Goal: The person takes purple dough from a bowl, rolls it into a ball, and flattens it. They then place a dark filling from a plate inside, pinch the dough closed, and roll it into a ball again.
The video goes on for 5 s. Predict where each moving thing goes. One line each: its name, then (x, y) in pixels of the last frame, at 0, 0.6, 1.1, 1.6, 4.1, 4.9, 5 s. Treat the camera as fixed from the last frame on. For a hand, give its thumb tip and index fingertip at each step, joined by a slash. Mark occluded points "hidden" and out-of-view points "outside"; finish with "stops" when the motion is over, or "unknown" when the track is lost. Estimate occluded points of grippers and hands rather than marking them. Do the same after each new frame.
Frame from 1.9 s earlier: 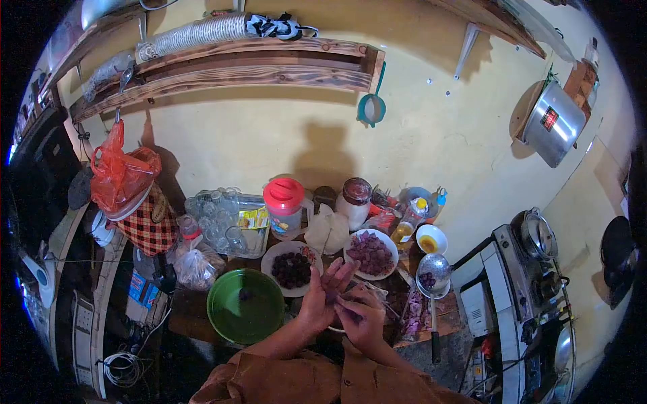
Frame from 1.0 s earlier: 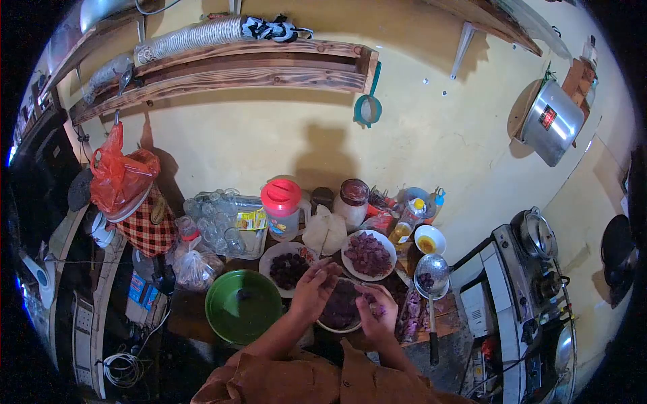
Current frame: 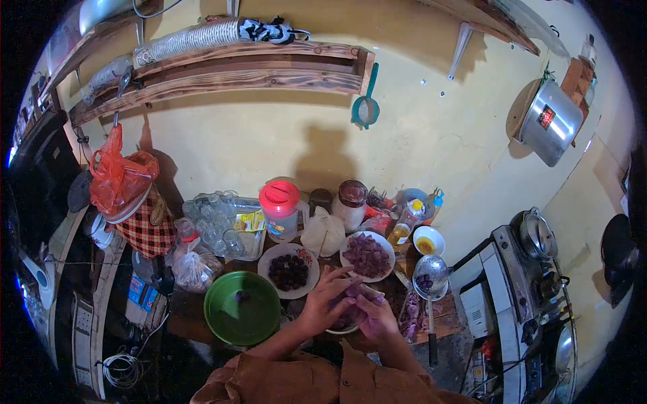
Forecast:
purple dough ball: (353, 292) (338, 301) hidden hidden hidden (347, 290) (345, 290)
left hand: (352, 299)/(357, 278) (325, 271)/(345, 265) (301, 272)/(340, 265) (326, 278)/(358, 280) (287, 259)/(351, 263) (296, 265)/(356, 273) (304, 269)/(355, 269)
right hand: (362, 295)/(353, 286) (336, 305)/(336, 293) (310, 321)/(322, 276) (317, 300)/(343, 250) (313, 325)/(332, 258) (322, 320)/(342, 249) (315, 342)/(327, 268)

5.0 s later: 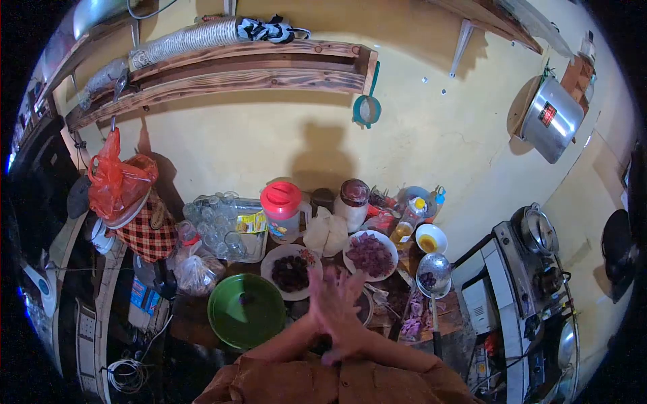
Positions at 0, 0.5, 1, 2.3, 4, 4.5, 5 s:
left hand: (308, 271)/(360, 270) (302, 270)/(356, 275) (323, 273)/(379, 284) (297, 275)/(343, 268) (317, 281)/(348, 267) (287, 270)/(339, 255) (305, 268)/(350, 260)
right hand: (323, 346)/(334, 272) (325, 301)/(347, 243) (310, 304)/(310, 270) (314, 342)/(314, 278) (336, 297)/(355, 259) (324, 350)/(329, 276) (312, 327)/(322, 255)

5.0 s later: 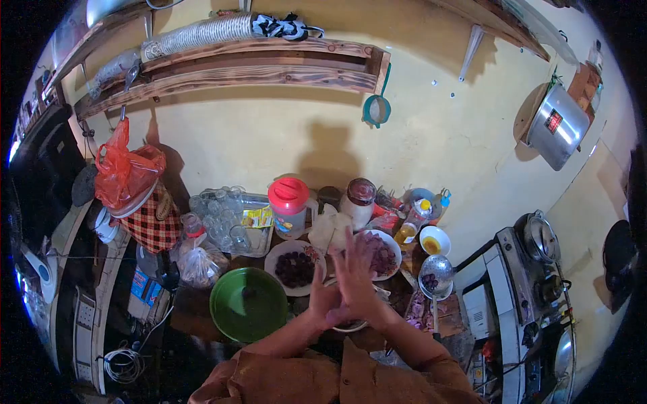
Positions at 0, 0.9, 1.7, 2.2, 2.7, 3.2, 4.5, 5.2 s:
left hand: (312, 262)/(356, 256) (311, 265)/(361, 269) (319, 267)/(367, 275) (320, 272)/(353, 262) (335, 275)/(372, 279) (322, 269)/(365, 270) (312, 263)/(365, 270) (301, 267)/(355, 269)
right hand: (316, 320)/(330, 249) (318, 335)/(332, 255) (318, 325)/(332, 251) (317, 325)/(333, 262) (334, 313)/(358, 254) (324, 336)/(334, 285) (331, 332)/(345, 263) (325, 318)/(349, 248)

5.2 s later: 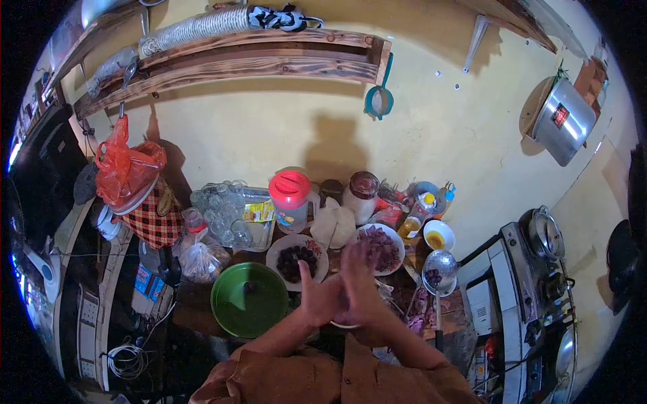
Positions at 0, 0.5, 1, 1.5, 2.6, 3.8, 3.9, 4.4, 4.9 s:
purple dough ball: (344, 301) hidden hidden hidden (240, 311) (241, 288) stops
purple dough piece: hidden hidden hidden hidden hidden hidden hidden (350, 284) (330, 291)
left hand: (301, 263)/(356, 265) (303, 264)/(357, 254) (293, 258)/(350, 257) (304, 266)/(362, 268) (225, 305)/(241, 306) (308, 312)/(308, 301) (307, 311)/(307, 302) (319, 276)/(332, 277) (317, 270)/(325, 279)
right hand: (324, 316)/(349, 245) (328, 302)/(347, 234) (312, 328)/(321, 250) (317, 331)/(331, 245) (351, 296)/(358, 281) (346, 292)/(346, 284) (349, 290)/(350, 283) (348, 285)/(348, 277) (360, 281)/(364, 272)

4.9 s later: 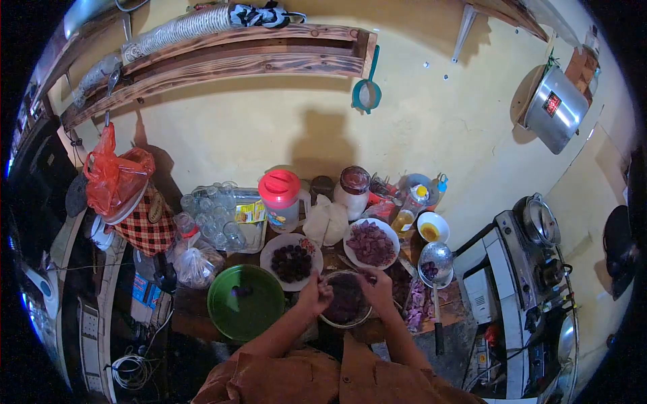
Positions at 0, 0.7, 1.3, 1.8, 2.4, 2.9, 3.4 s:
purple dough piece: (326, 290) (318, 286) (326, 291) (322, 296) (326, 293) (343, 288) (347, 285)
left hand: (312, 269)/(320, 278) (296, 264)/(326, 265) (291, 268)/(330, 268) (302, 265)/(337, 267) (318, 270)/(319, 281) (329, 273)/(341, 272) (329, 276)/(336, 271)
right hand: (356, 279)/(359, 269) (346, 292)/(347, 287) (323, 293)/(324, 280) (327, 295)/(326, 281) (353, 290)/(354, 277) (361, 292)/(361, 282) (362, 292)/(360, 284)

